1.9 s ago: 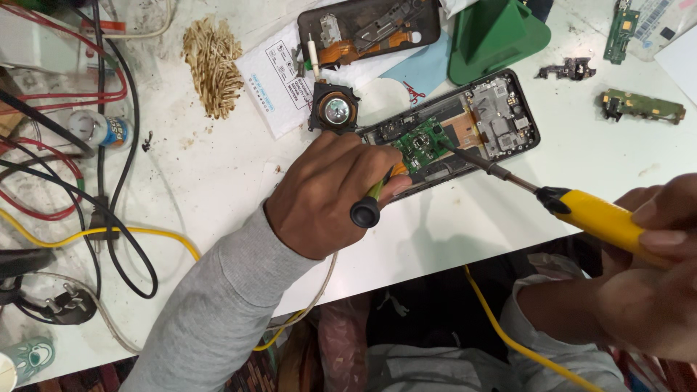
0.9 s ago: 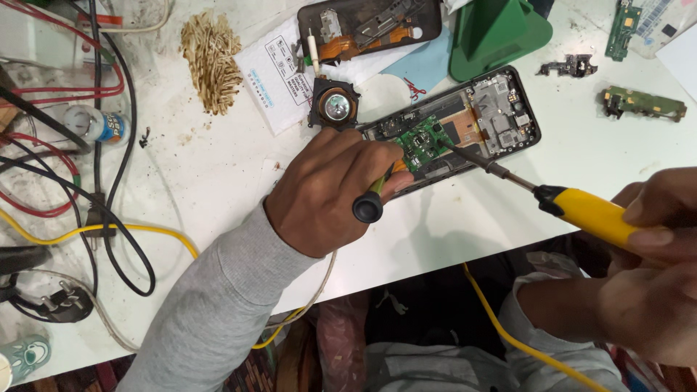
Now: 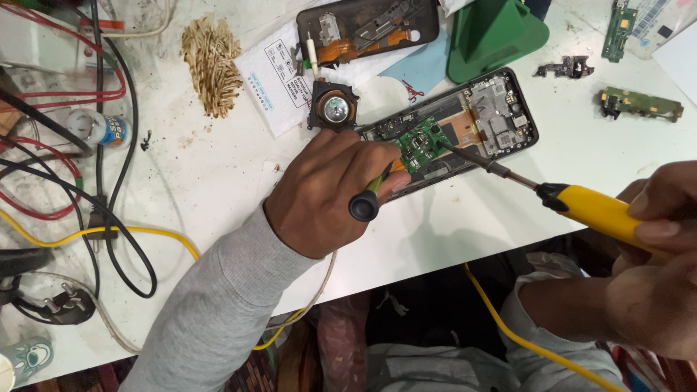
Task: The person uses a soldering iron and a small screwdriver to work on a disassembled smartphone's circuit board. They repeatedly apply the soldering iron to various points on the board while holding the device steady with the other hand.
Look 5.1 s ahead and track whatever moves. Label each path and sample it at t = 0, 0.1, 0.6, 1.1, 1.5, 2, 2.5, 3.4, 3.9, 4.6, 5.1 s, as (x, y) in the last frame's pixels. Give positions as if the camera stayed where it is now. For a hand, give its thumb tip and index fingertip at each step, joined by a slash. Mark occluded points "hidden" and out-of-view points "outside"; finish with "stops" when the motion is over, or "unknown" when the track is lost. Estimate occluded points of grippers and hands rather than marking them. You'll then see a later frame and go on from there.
yellow soldering iron: (589, 208) (591, 208) (603, 214) (602, 217) (597, 217) (594, 208) (514, 145) outside outside outside outside
small green screwdriver with black cap: (374, 187) (374, 187) (376, 189) (376, 191) (377, 190) (384, 188) (413, 182) (451, 164) stops
left hand: (403, 180)/(389, 161) (403, 180)/(389, 161) (406, 181)/(392, 160) (405, 183)/(391, 162) (405, 182)/(392, 162) (410, 181)/(394, 166) (422, 180)/(400, 163) (429, 150)/(412, 144) (421, 145)/(410, 145) (427, 146)/(415, 140) (423, 143)/(415, 136)
right hand: (691, 250)/(657, 228) (692, 249)/(657, 229) outside/(665, 237) outside/(666, 234) outside/(668, 227) outside/(667, 204) unknown

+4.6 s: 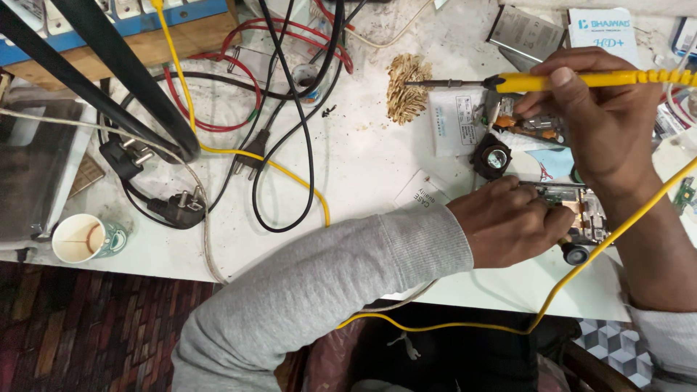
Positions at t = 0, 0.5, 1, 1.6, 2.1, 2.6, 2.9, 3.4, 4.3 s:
yellow soldering iron: (534, 83) (536, 83) (598, 66) outside (674, 334) (659, 330) (661, 326) (656, 319) (656, 316)
small green screwdriver with black cap: (570, 244) (571, 242) (554, 242) (539, 229) (536, 239) stops
left hand: (553, 225)/(545, 218) (553, 221)/(548, 215) (544, 228)/(538, 218) (554, 228)/(555, 217) (553, 238)/(558, 221) stops
right hand: (557, 72)/(538, 78) (560, 71)/(544, 74) (649, 58)/(619, 70) outside outside outside outside outside/(695, 348) outside

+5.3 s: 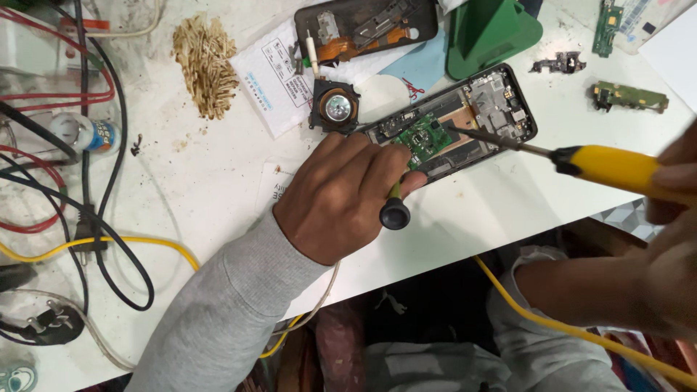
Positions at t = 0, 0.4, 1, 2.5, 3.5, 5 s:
yellow soldering iron: (608, 167) (607, 186) (593, 176) hidden (598, 200) (582, 193)
right hand: outside/(662, 183) outside/(675, 209) (675, 193)/(649, 192) unknown

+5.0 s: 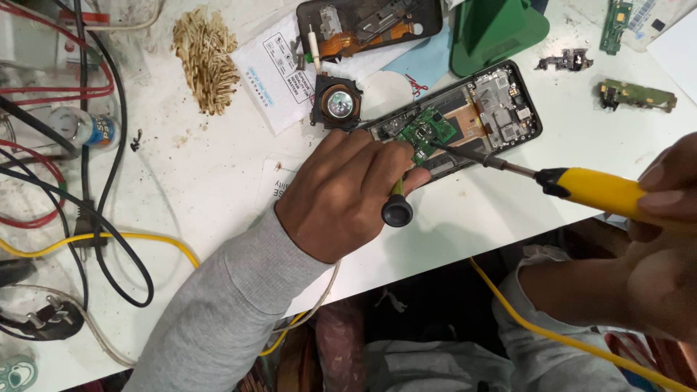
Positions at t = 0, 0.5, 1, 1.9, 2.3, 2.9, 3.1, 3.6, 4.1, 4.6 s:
right hand: outside/(676, 170) outside/(673, 167) (694, 169)/(670, 163) (690, 165)/(667, 159) (689, 163)/(665, 158) (687, 161)/(664, 156) (687, 160)/(663, 155) (685, 157)/(662, 153) (684, 154)/(659, 151) (680, 151)/(656, 149)

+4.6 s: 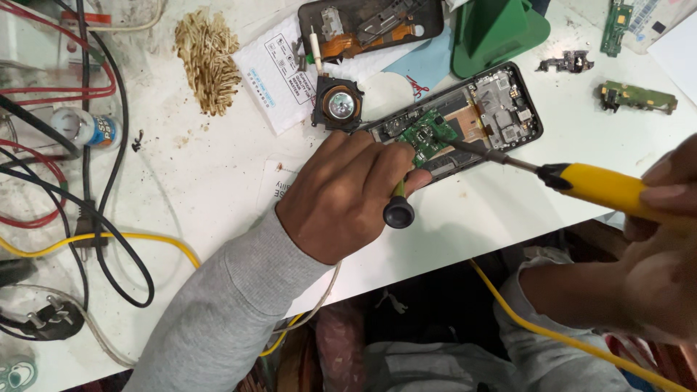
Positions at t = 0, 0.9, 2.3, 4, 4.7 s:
yellow soldering iron: (594, 185) (590, 183) (575, 177) outside (262, 33)
small green screwdriver with black cap: (399, 193) (398, 193) (396, 193) (435, 182) (439, 177)
left hand: (423, 176)/(394, 174) (423, 177)/(394, 173) (421, 178)/(393, 172) (425, 178)/(421, 155) (415, 164)/(412, 147)
right hand: (675, 152)/(651, 150) (671, 146)/(647, 144) (664, 134)/(641, 133) outside (253, 9)/(261, 5)

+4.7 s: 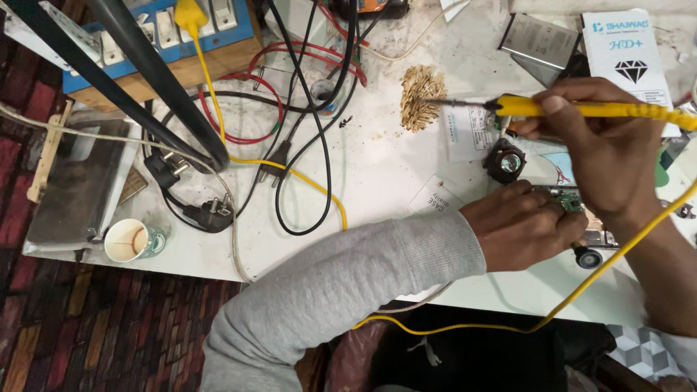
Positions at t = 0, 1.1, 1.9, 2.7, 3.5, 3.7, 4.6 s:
yellow soldering iron: (536, 107) outside outside outside (690, 318) (690, 317) outside
small green screwdriver with black cap: (582, 249) (534, 236) (560, 222) (564, 228) stops
left hand: (564, 232)/(565, 220) (540, 227)/(547, 224) (583, 227)/(590, 212) (583, 234)/(588, 217) (577, 235)/(584, 217) stops
right hand: (550, 93)/(543, 93) outside outside outside (640, 354)/outside (631, 358)/outside (622, 339)/outside

